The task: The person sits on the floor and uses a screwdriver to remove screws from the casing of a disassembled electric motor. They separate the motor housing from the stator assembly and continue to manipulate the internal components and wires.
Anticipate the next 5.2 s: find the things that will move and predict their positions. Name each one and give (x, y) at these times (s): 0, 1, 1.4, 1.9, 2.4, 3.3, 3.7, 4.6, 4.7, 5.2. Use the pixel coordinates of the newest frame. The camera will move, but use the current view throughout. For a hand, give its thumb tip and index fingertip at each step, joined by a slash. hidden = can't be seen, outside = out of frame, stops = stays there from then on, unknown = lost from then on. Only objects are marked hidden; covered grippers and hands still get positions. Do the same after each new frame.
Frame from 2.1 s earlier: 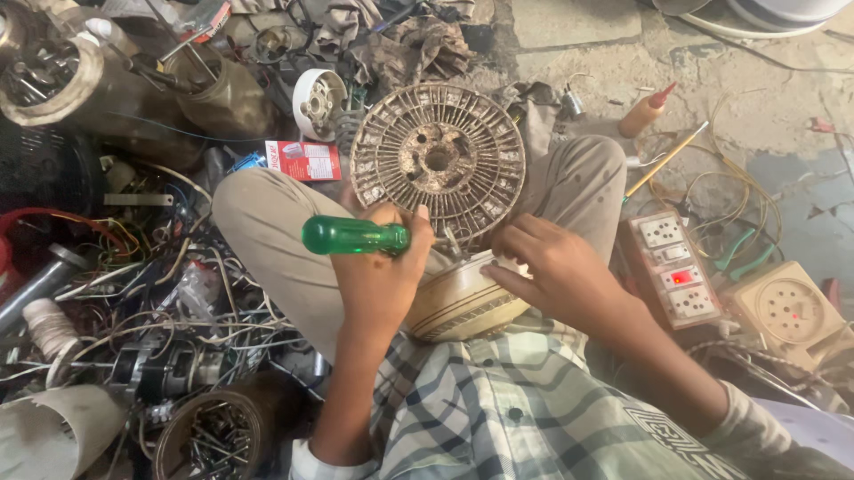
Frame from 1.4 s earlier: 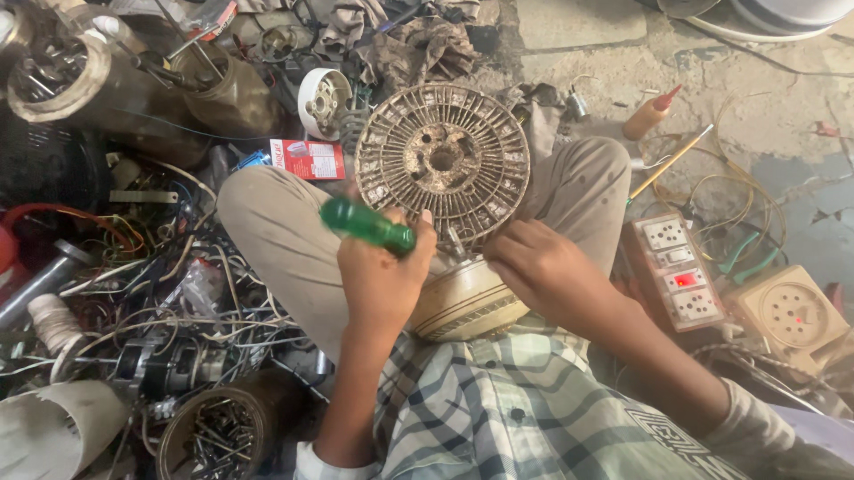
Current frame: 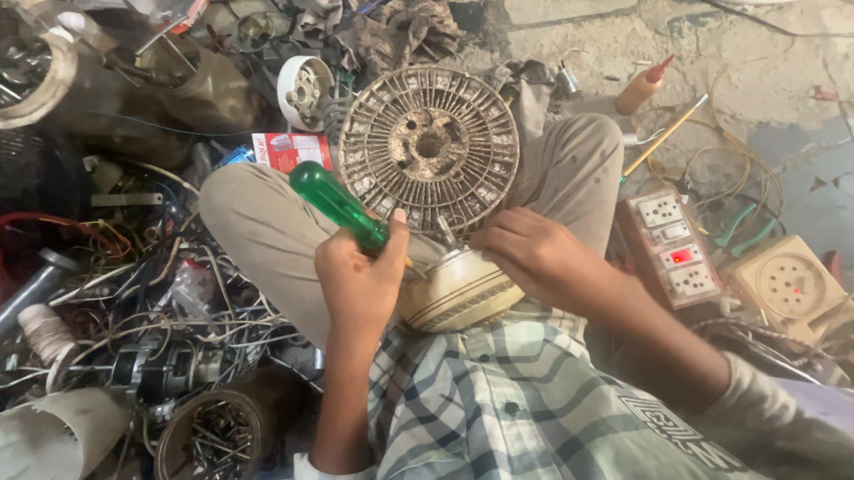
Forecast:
green-handled screwdriver: (367, 232) (371, 231) (363, 250) (391, 308) (395, 319) (425, 219) (445, 217) (610, 305) (604, 296) (563, 224)
cream bowl-shaped motor cover: (460, 292) (472, 291) (474, 277) (475, 282) (470, 292) (473, 276) (458, 283) (467, 290) (470, 288) (485, 280)
white motor stator assembly with shaft: (451, 248) (460, 250) (456, 240) (455, 240) (452, 250) (476, 235) (469, 241) (445, 256) (447, 253) (462, 250)
left hand: (404, 216)/(393, 243) (410, 218)/(397, 246) (380, 246)/(375, 225) (422, 336)/(403, 292) (435, 348)/(416, 314) (452, 242)/(448, 233) (430, 220)/(444, 216) (448, 335)/(425, 253) (460, 332)/(436, 246) (492, 308)/(487, 240)
right hand: (489, 259)/(477, 242) (516, 258)/(482, 250) (642, 200)/(637, 189) (606, 265)/(601, 247) (595, 200)/(586, 191) (536, 211)/(520, 214) (475, 165)/(459, 146) (534, 291)/(518, 257) (563, 268)/(552, 242) (735, 145)/(657, 181)

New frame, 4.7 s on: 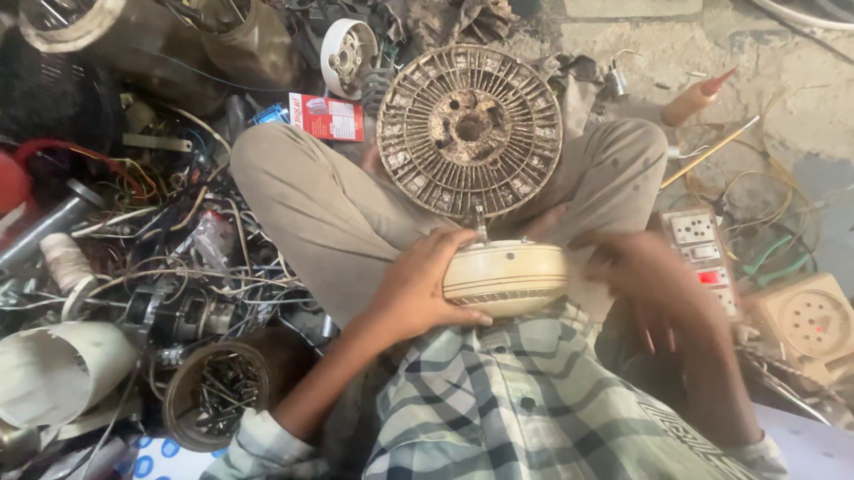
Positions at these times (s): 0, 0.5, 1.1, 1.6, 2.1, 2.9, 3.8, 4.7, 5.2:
green-handled screwdriver: (636, 309) (624, 228) (604, 211) (579, 213) (559, 222) (547, 226) (553, 208) (569, 202) (558, 200)
cream bowl-shaped motor cover: (503, 280) (522, 274) (518, 273) (521, 274) (521, 276) (515, 280) stops
left hand: (488, 323)/(475, 232) (526, 304)/(532, 233) (524, 303)/(526, 239) (525, 302)/(525, 239) (527, 302)/(527, 239) (527, 253)/(549, 215) (550, 245)/(543, 208) (559, 240)/(548, 207) (560, 225)/(542, 209)
right hand: (597, 275)/(587, 247) (842, 170)/(743, 197) (803, 99)/(721, 129) (663, 142)/(627, 144) (679, 185)/(620, 195) (630, 239)/(577, 201) (624, 220)/(585, 155) (659, 180)/(644, 127) (635, 134)/(647, 69)

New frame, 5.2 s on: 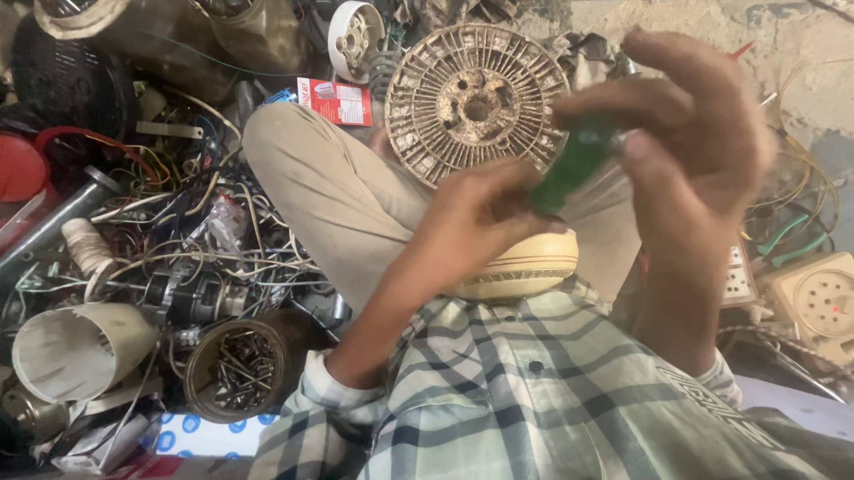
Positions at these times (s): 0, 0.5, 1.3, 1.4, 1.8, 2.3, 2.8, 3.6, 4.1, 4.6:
green-handled screwdriver: (558, 187) (364, 199) (391, 202) (395, 201) (398, 203) (480, 148) (686, 210) (686, 211) (687, 211) (598, 235)
cream bowl-shaped motor cover: (518, 267) (485, 263) (482, 266) (482, 265) (479, 266) (515, 264) (515, 264) (515, 264) (497, 264) (496, 262)
white motor stator assembly with shaft: hidden (486, 223) (479, 224) (479, 224) (478, 224) (511, 226) (511, 226) (511, 226) (491, 227) (491, 223)
left hand: (561, 213)/(543, 196) (430, 145)/(415, 186) (459, 160)/(437, 202) (464, 161)/(440, 203) (468, 164)/(440, 205) (511, 175)/(495, 197) (550, 211)/(538, 193) (465, 205)/(458, 208) (419, 230)/(419, 246) (475, 207)/(469, 225)
right hand: (635, 116)/(648, 46) (507, 242)/(519, 227) (508, 244)/(510, 232) (513, 247)/(506, 233) (510, 244)/(504, 229) (615, 223)/(604, 232) (676, 206)/(669, 222) (657, 254)/(663, 250) (659, 224)/(657, 237) (579, 229)/(579, 247)

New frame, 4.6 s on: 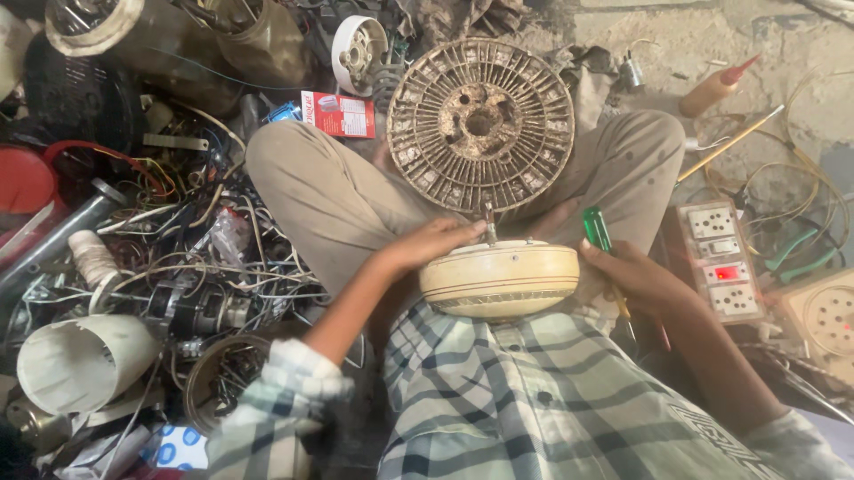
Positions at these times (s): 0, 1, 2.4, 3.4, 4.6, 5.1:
green-handled screwdriver: (604, 253) (594, 276) (669, 201) hidden (596, 261) (596, 261)
cream bowl-shaped motor cover: (499, 281) (494, 323) (562, 297) (515, 258) hidden hidden
white motor stator assembly with shaft: (494, 243) (493, 289) (505, 199) (301, 200) (302, 271) (293, 259)
left hand: (478, 226)/(472, 243) (515, 264)/(502, 269) (370, 112)/(373, 172) (176, 161)/(216, 202) (207, 272)/(233, 293) (237, 260)/(257, 269)
right hand: (585, 247)/(585, 264) (579, 300)/(579, 296) (655, 209)/(664, 192) (596, 241)/(592, 227) unknown

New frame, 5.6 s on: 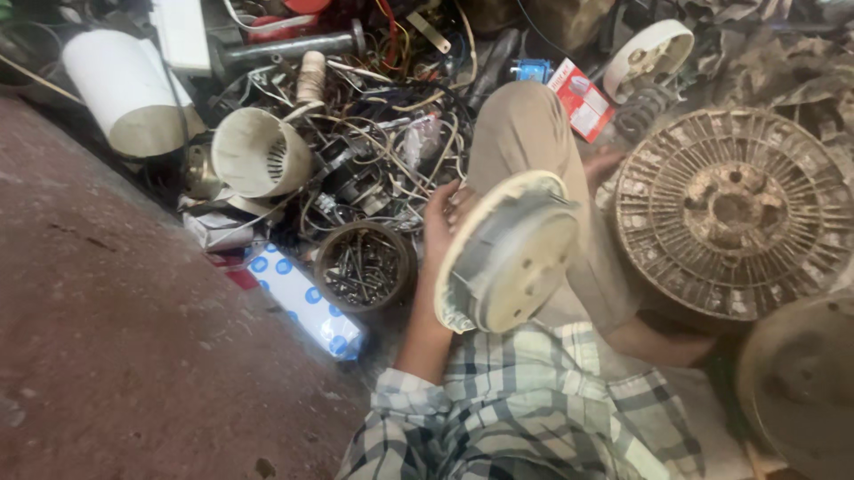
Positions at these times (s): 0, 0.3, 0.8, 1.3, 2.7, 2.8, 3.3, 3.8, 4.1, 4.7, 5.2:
cream bowl-shaped motor cover: (814, 393) (805, 354) outside outside outside outside outside outside hidden hidden hidden
white motor stator assembly with shaft: (507, 253) (584, 312) (632, 340) (649, 381) outside stops
left hand: (457, 182)/(453, 205) (574, 214)/(555, 241) (696, 357)/(672, 368) (701, 346)/(663, 375) outside/(846, 336) outside/(841, 372) (835, 369)/(847, 342) outside outside outside outside
right hand: (832, 425)/(835, 420) (847, 435)/(850, 430) outside outside outside outside outside outside outside outside outside

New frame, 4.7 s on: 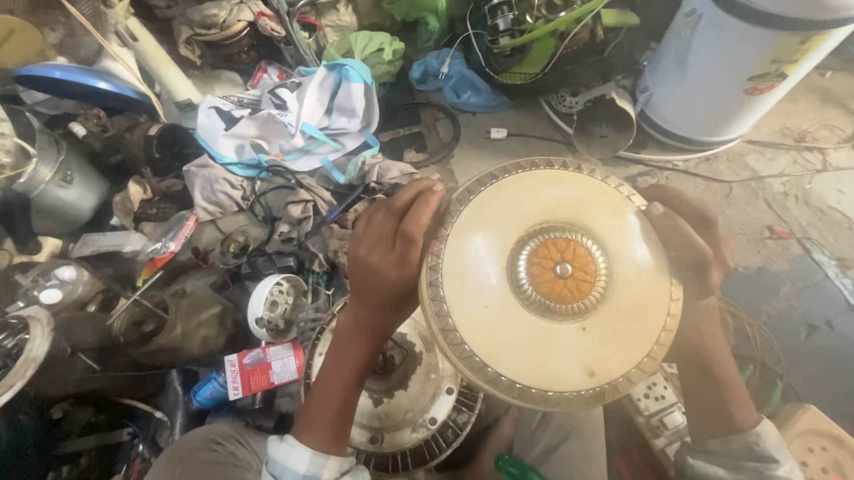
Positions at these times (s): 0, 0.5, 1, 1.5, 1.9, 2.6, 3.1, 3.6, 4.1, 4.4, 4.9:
cream bowl-shaped motor cover: (551, 281) (538, 368) (504, 435) outside outside outside outside outside outside (460, 470) outside
left hand: (444, 229)/(435, 184) (417, 412)/(414, 325) outside/(377, 411) outside/(348, 431) (381, 473)/(395, 447) (386, 462)/(391, 443) (368, 464)/(373, 445) (366, 465)/(371, 447) (372, 466)/(375, 447) outside/(387, 466) outside/(400, 473)
right hand: (622, 223)/(653, 204) (646, 370)/(617, 299) (621, 383)/(594, 351) outside/(542, 423) (626, 457)/(648, 456) (648, 426)/(642, 421) (639, 454)/(627, 428) (621, 456)/(621, 446) (618, 445)/(611, 438) outside (581, 428)/(581, 417)

